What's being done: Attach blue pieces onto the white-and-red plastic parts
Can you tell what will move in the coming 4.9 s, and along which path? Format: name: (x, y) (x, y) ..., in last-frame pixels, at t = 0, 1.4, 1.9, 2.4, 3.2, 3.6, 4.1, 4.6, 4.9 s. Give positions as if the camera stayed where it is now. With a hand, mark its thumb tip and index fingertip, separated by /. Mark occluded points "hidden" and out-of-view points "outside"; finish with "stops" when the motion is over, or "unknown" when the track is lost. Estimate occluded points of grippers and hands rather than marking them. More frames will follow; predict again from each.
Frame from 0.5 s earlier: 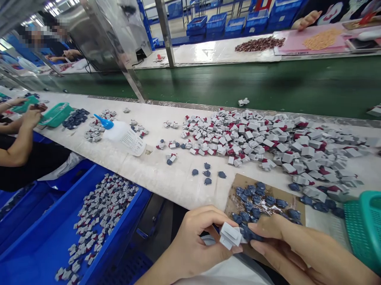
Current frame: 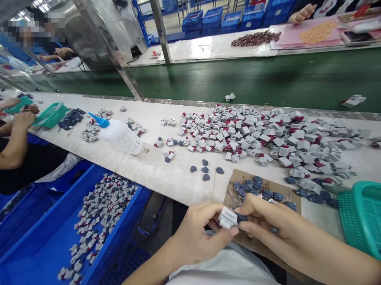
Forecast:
white-and-red plastic part: (230, 97) (230, 97) (206, 79) (226, 170) (228, 200) (231, 216) (237, 223) (230, 214) (237, 223)
small blue plastic piece: hidden hidden hidden (342, 223) (260, 208) (266, 227) (260, 229) (266, 212) (256, 227)
left hand: (242, 232)/(237, 215) (140, 141)/(146, 149) (206, 87)/(202, 86) (224, 171)/(217, 161) (233, 207)/(228, 194) (240, 228)/(232, 211) (245, 239)/(236, 219) (238, 224)/(230, 212) (247, 239)/(236, 220)

